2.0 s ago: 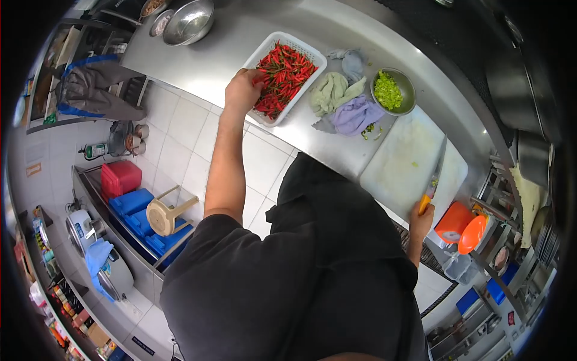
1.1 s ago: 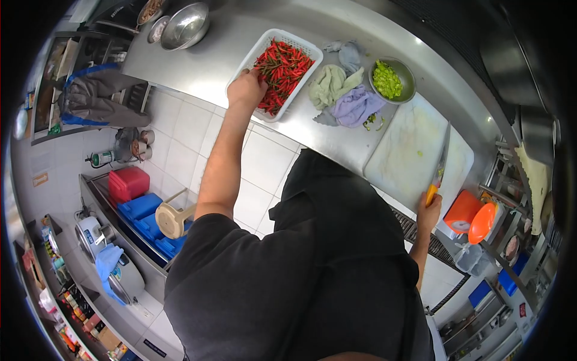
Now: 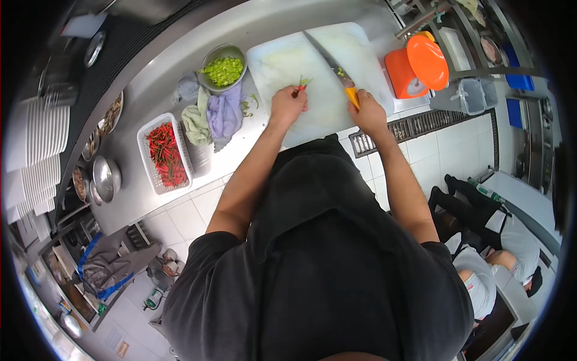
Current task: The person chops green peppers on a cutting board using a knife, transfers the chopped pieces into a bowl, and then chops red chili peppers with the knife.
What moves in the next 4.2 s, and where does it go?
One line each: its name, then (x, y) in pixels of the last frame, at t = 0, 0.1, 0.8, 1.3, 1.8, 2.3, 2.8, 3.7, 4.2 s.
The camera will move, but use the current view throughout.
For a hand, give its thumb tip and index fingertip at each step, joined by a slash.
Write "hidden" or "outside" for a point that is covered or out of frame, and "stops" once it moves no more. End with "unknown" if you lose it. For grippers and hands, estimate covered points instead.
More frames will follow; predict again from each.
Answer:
knife with yellow handle: (336, 69) (338, 70) (332, 77) (320, 89) (316, 82) (311, 77) (305, 75) (302, 75) (300, 76)
small bunch of red chilies: (299, 88) (294, 87) (302, 95) (311, 92) (310, 92) stops
left hand: (304, 92)/(305, 94) (297, 91)/(296, 93) (290, 91)/(307, 85) (306, 100)/(305, 91) (307, 97)/(306, 92) (307, 95)/(305, 92) (306, 94)/(307, 90) stops
right hand: (350, 103)/(358, 95) (351, 108)/(358, 102) (344, 110)/(350, 109) (336, 121)/(341, 109) (332, 113)/(340, 109) (328, 109)/(338, 105) (322, 111)/(332, 107) (317, 111)/(326, 109) (315, 110)/(324, 107)

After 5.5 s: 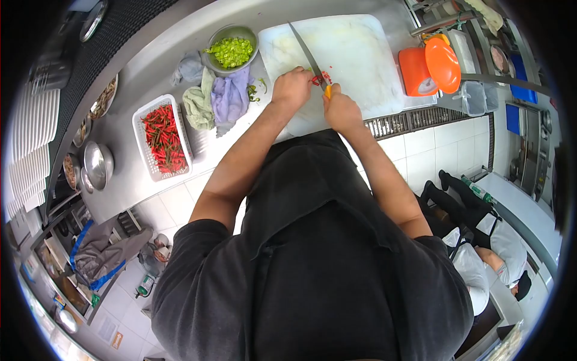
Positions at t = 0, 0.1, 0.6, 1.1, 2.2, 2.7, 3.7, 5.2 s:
knife with yellow handle: (313, 62) (315, 63) (311, 64) (311, 64) (306, 66) (333, 64) (333, 63) (337, 66)
small bunch of red chilies: (318, 79) (319, 79) (320, 79) (321, 76) (337, 74) stops
small bunch of red chilies: hidden hidden hidden hidden hidden hidden (153, 150) (313, 91)
left hand: (310, 83)/(308, 80) (309, 83)/(308, 81) (309, 81)/(307, 81) (309, 82)/(307, 82) (272, 96)/(270, 88) (255, 105)/(255, 95) (150, 151)/(155, 154) (306, 97)/(303, 94)
right hand: (326, 98)/(335, 95) (329, 96)/(339, 92) (325, 100)/(333, 98) (325, 102)/(334, 99) (323, 98)/(332, 97) (344, 95)/(352, 96) (345, 94)/(353, 93) (349, 96)/(358, 93)

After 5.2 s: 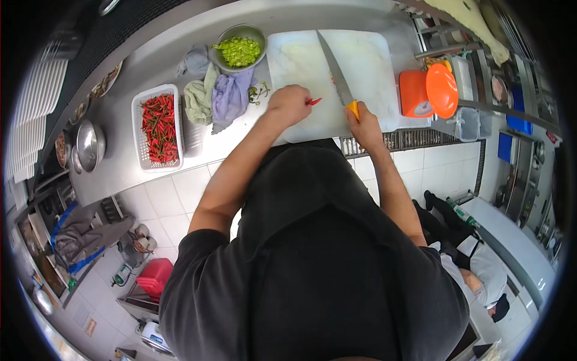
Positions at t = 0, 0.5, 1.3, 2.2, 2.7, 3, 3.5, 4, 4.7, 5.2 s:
knife with yellow handle: (340, 79) (326, 89) (315, 87) (311, 84) (310, 84) (309, 83) (306, 80) (305, 83) stops
right hand: (347, 110)/(356, 108) (338, 123)/(347, 122) (333, 123)/(342, 119) (328, 119)/(336, 111) (326, 122)/(337, 114) (326, 120)/(335, 116) (323, 116)/(331, 112) (320, 119)/(329, 115) (318, 120)/(326, 116) (316, 121)/(325, 117)

